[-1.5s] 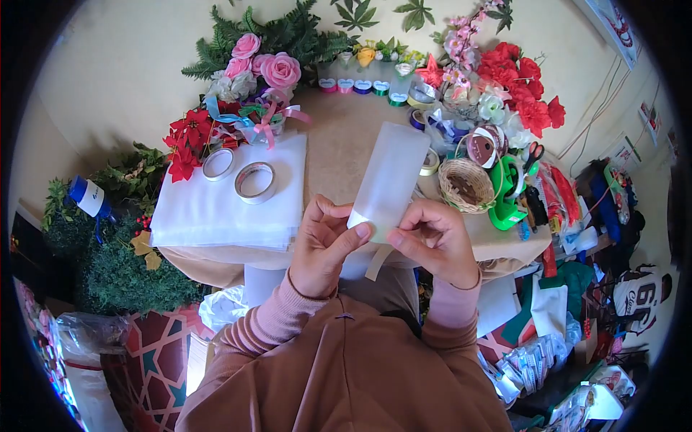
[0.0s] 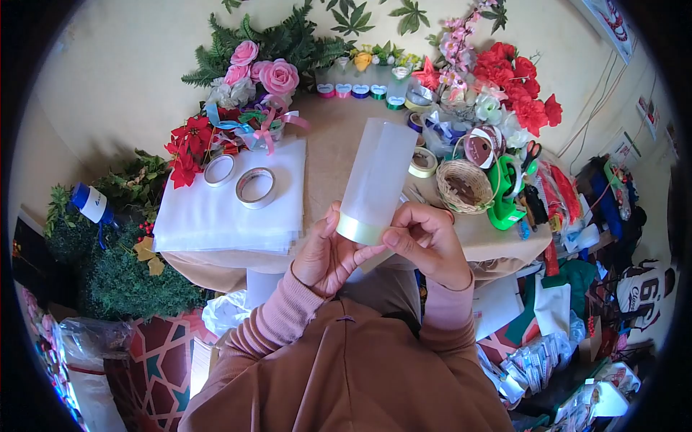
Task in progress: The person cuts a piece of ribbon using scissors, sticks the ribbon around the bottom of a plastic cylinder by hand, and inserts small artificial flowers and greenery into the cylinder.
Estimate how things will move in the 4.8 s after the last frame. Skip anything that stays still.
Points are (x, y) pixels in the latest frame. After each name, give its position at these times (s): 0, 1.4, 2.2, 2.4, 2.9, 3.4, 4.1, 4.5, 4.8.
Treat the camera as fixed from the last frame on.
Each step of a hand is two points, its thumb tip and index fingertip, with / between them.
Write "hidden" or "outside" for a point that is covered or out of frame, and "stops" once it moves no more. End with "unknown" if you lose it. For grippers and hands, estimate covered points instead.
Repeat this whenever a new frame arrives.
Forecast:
pale yellow-green ribbon piece: (359, 230) (363, 231) (369, 229) (367, 230) (365, 229) (364, 233) (373, 227) (368, 228) (367, 228)
left hand: (331, 208)/(348, 214) (340, 212)/(349, 213) (351, 221)/(347, 219) (352, 221)/(349, 218) (349, 221)/(364, 207) (340, 221)/(373, 208) (347, 219)/(357, 204) (367, 242)/(343, 220) (369, 243)/(339, 222)
right hand: (387, 237)/(394, 241) (381, 238)/(399, 230) (382, 229)/(397, 231) (383, 229)/(396, 229) (383, 230)/(395, 229) (386, 234)/(394, 232) (393, 229)/(402, 225) stops

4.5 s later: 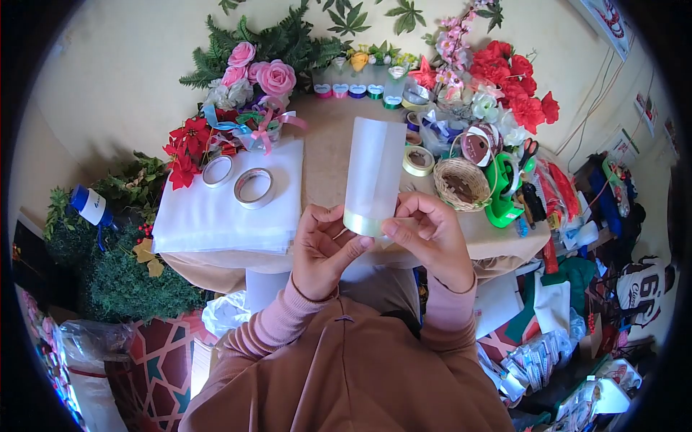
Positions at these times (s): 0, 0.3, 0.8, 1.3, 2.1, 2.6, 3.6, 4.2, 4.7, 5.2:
frosted plastic cylinder: (374, 177) (373, 177) (362, 178) (365, 180) (364, 180) (361, 180) (366, 182) (365, 182) (370, 181) (356, 185)
left hand: (364, 240)/(339, 218) (366, 241)/(336, 220) (351, 235)/(332, 211) (346, 231)/(340, 213) (350, 232)/(343, 213) (342, 220)/(347, 214) (334, 220)/(362, 199) (335, 225)/(361, 203) (343, 224)/(345, 217) (358, 237)/(344, 219)
right hand: (386, 228)/(396, 225) (385, 230)/(394, 225) (380, 236)/(388, 229) (381, 237)/(388, 231) (373, 234)/(390, 228) (382, 231)/(388, 227) (379, 236)/(390, 233) (381, 233)/(391, 229) (385, 230)/(395, 226) (377, 236)/(389, 228)

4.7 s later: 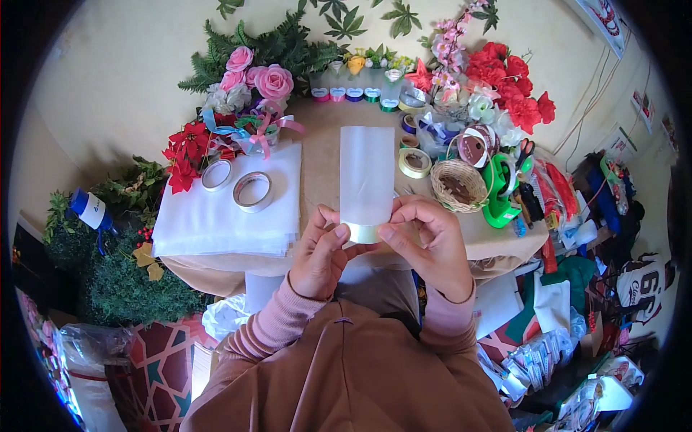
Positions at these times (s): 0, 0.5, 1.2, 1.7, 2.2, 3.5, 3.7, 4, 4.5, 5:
frosted plastic cylinder: (367, 184) (353, 188) (351, 189) (350, 190) (351, 192) (352, 190) (358, 188) (351, 183) (341, 184) (342, 183)
pale yellow-green ribbon piece: (363, 233) (355, 236) (349, 237) (348, 239) (356, 245) (358, 247) (360, 243) stops
left hand: (341, 225)/(343, 219) (356, 238)/(342, 221) (360, 243)/(347, 219) (355, 245)/(348, 214) (341, 245)/(355, 208) (339, 248)/(356, 211) (347, 242)/(352, 211) (352, 243)/(337, 217) (351, 237)/(338, 213) unknown
right hand: (382, 231)/(392, 227) (375, 237)/(386, 229) (370, 238)/(382, 229) (370, 242)/(381, 233) (378, 245)/(383, 237) (375, 246)/(385, 234) (376, 246)/(387, 234) (371, 239)/(387, 229) stops

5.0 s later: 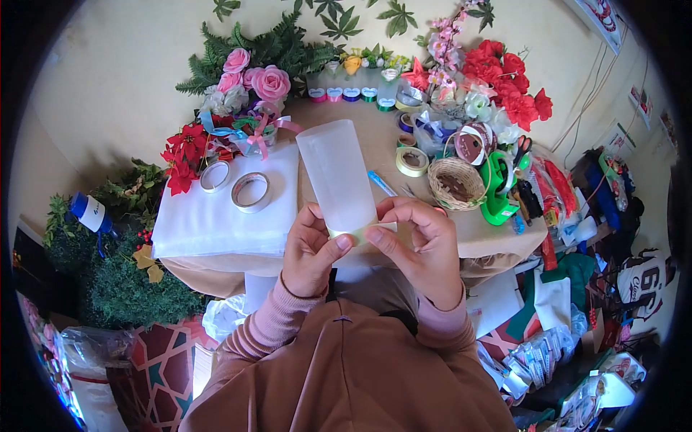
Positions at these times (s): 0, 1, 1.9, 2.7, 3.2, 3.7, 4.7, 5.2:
frosted plastic cylinder: (337, 181) (329, 184) (329, 185) (329, 185) (330, 187) (349, 181) (379, 178) (390, 186)
pale yellow-green ribbon piece: (356, 235) (348, 237) (347, 239) (345, 243) (347, 244) (354, 234) (376, 219) (383, 223)
right hand: (370, 237)/(382, 222) (365, 237)/(374, 226) (365, 236)/(375, 227) (359, 239)/(376, 226) (358, 243)/(376, 207) (367, 234)/(362, 197) (387, 223)/(390, 198) (392, 229)/(404, 199)

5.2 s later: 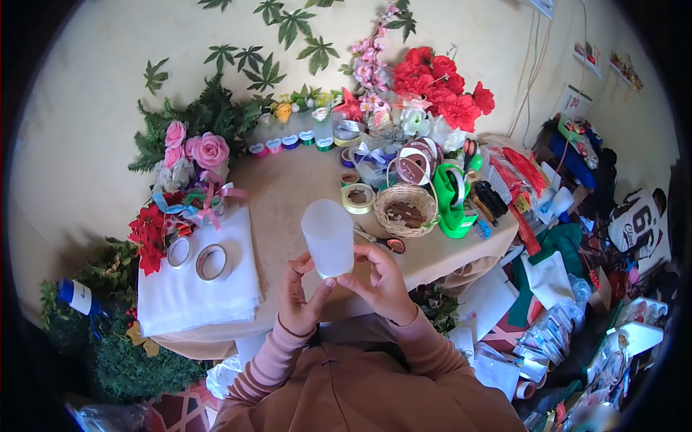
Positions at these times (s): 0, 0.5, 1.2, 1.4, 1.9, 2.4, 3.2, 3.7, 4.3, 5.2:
frosted plastic cylinder: (329, 239) (344, 271) (311, 228) (309, 233) (299, 243) (302, 243) (307, 243) (307, 244) (308, 244) (302, 247)
pale yellow-green ribbon piece: (330, 276) (327, 275) (322, 272) (320, 277) (317, 281) (316, 282) (316, 285) stops
left hand: (332, 283)/(313, 267) (327, 284)/(307, 264) (300, 272)/(297, 261) (297, 273)/(295, 262) (294, 279)/(305, 268) (302, 284)/(301, 274) (301, 288)/(296, 281) (304, 289)/(297, 282) (309, 291)/(296, 283) (298, 292)/(295, 284)
right hand: (339, 281)/(345, 248) (337, 284)/(349, 231) (327, 283)/(349, 237) (322, 284)/(346, 238) (316, 298)/(342, 244) (319, 295)/(338, 245) (319, 294)/(315, 281) (320, 295)/(317, 284) (321, 295)/(320, 282) (318, 298)/(324, 282)

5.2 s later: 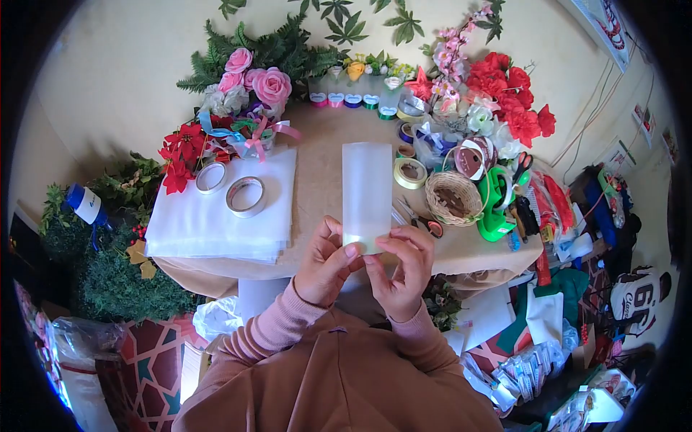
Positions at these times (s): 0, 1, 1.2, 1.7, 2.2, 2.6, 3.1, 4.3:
frosted plastic cylinder: (367, 198) (367, 193) (367, 193) (371, 191) (373, 195) (378, 194) (364, 194) (342, 206)
left hand: (349, 243)/(344, 235) (352, 242)/(349, 228) (358, 247)/(341, 225) (353, 249)/(347, 232) (358, 255)/(355, 244) (362, 260)/(347, 243) (351, 251)/(328, 229) (353, 261)/(344, 210)
right hand: (365, 254)/(381, 239) (367, 252)/(383, 237) (368, 249)/(379, 234) (372, 249)/(379, 235) (367, 254)/(370, 244) (367, 256)/(370, 247) (375, 253)/(405, 229) (359, 265)/(406, 229)

